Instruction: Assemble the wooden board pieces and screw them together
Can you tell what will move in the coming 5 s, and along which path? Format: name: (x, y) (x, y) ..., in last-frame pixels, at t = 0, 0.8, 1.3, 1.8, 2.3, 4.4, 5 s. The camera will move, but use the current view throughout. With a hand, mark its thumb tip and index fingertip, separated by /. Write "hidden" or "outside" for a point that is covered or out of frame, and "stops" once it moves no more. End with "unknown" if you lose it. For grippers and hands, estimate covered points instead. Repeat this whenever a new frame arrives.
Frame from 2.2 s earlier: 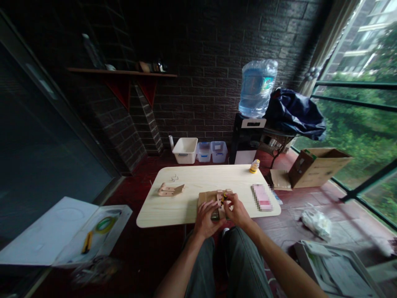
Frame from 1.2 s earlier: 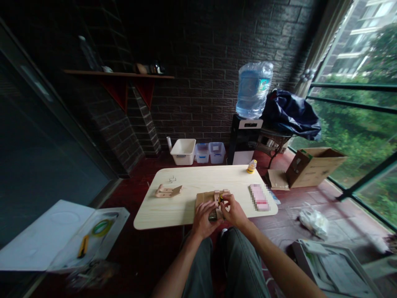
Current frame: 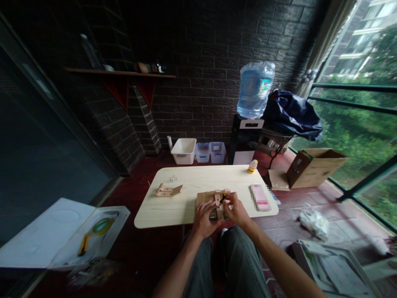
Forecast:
left hand: (223, 220)/(220, 206) (223, 219)/(220, 207) (223, 220)/(220, 206) (223, 220)/(220, 207) (222, 219)/(220, 207) (224, 221)/(220, 206) (217, 212)/(220, 205)

